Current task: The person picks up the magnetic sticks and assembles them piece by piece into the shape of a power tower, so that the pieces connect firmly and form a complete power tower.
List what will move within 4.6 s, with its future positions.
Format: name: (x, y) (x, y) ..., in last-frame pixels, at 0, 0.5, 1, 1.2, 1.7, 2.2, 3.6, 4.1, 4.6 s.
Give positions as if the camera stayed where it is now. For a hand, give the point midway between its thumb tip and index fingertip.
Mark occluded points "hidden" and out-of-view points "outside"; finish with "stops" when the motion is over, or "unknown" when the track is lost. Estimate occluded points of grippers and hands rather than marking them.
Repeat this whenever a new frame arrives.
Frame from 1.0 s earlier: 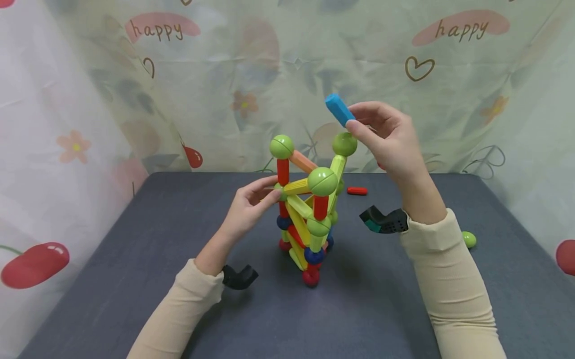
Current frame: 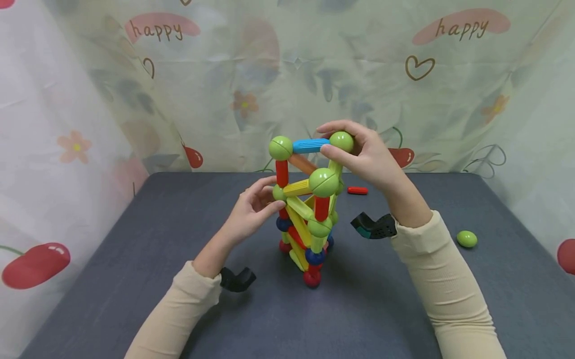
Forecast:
magnetic stick tower: (310, 214) (282, 211) (271, 208) (271, 208) (271, 208) (283, 210) (298, 210) stops
short blue magnetic stick: (311, 146) (278, 144) (265, 142) (265, 142) (265, 142) (280, 144) (296, 145) stops
short lime green magnetic stick: (328, 188) (328, 188) (328, 188) (329, 188) (332, 172) (339, 143) (323, 152) stops
left hand: (283, 191) (257, 189) (247, 185) (247, 185) (247, 186) (260, 195) (274, 200) stops
right hand: (322, 143) (336, 160) (331, 185) (330, 189) (333, 174) (344, 151) (322, 173) (355, 157) (358, 186)

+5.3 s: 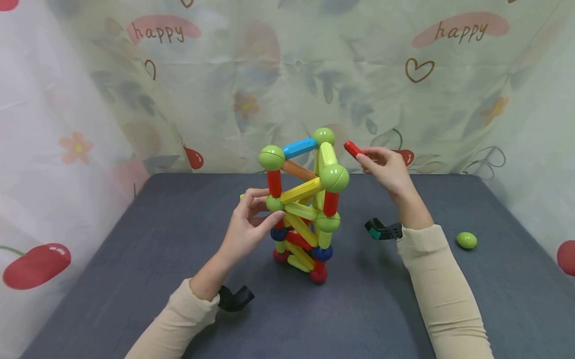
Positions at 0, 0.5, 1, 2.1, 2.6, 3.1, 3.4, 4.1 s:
magnetic stick tower: (302, 211) (321, 212) (321, 212) (333, 207) stops
short blue magnetic stick: (300, 148) (313, 151) (314, 151) (316, 153) stops
short lime green magnetic stick: (329, 155) (335, 153) (342, 151) stops
short red magnetic stick: (355, 152) (346, 149) (328, 169) (346, 166) stops
long yellow magnetic stick: hidden (254, 197) (254, 197) (254, 197) (254, 197) (254, 197) (258, 195) (271, 176)
left hand: (278, 204) (294, 211) (292, 205) (310, 220) (277, 205) (258, 206) (255, 201) (270, 184)
right hand: (355, 157) (353, 153) (334, 172) (353, 161) (364, 164) (360, 172) (357, 174) (356, 175)

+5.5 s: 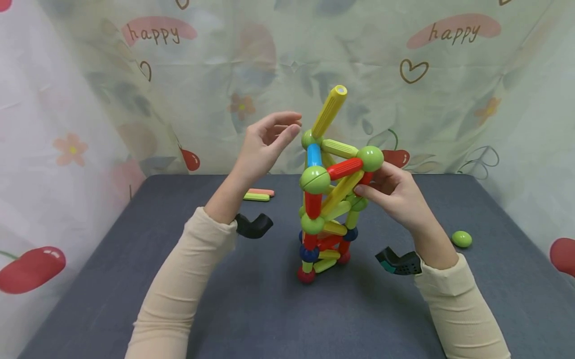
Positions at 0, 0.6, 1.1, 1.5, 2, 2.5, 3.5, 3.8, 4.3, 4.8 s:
long lime green magnetic stick: (256, 197) (256, 197) (256, 199) (257, 183) (287, 126) (320, 128) (331, 129) stops
left hand: (299, 129) (256, 180) (253, 199) (257, 189) (290, 142) (318, 145) (291, 151) (267, 172) (255, 190) (256, 196)

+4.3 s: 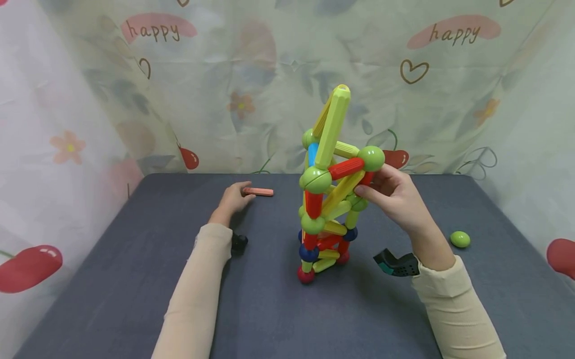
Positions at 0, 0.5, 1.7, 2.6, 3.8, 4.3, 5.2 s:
magnetic stick tower: (331, 208) (331, 209) (331, 209) (319, 213) (317, 208) (317, 206) (315, 199)
short blue magnetic stick: (313, 155) (313, 155) hidden hidden (306, 155) (306, 153) (306, 145)
short lime green magnetic stick: (345, 150) (345, 150) (345, 150) (334, 158) (331, 153) (329, 151) (329, 146)
short red magnetic stick: (346, 168) (346, 168) (346, 168) hidden (322, 173) (320, 171) (318, 163)
long yellow magnetic stick: (322, 118) (322, 118) hidden (322, 106) (321, 114) stops
long lime green magnetic stick: (332, 129) (332, 129) (332, 129) (307, 123) (305, 128) (304, 126) (302, 117)
long salmon pink magnetic stick: (258, 190) (256, 193) (322, 118) (353, 131) (351, 132) (342, 128) (336, 121)
left hand: (255, 189) (255, 195) (326, 141) (354, 145) (312, 185) (313, 203) (310, 197)
right hand: (352, 180) (352, 180) (350, 180) (338, 189) (353, 160) (349, 160) (379, 160)

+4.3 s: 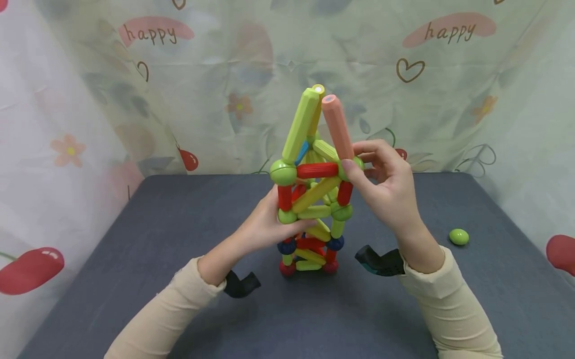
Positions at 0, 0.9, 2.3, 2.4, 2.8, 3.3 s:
green magnetic ball: (459, 236) (459, 236) (453, 235) (449, 234) (407, 171) (361, 64)
left hand: (310, 202) (307, 196) (283, 204) stops
right hand: (345, 159) (375, 158) (442, 229) (439, 229) (402, 170) (366, 68)

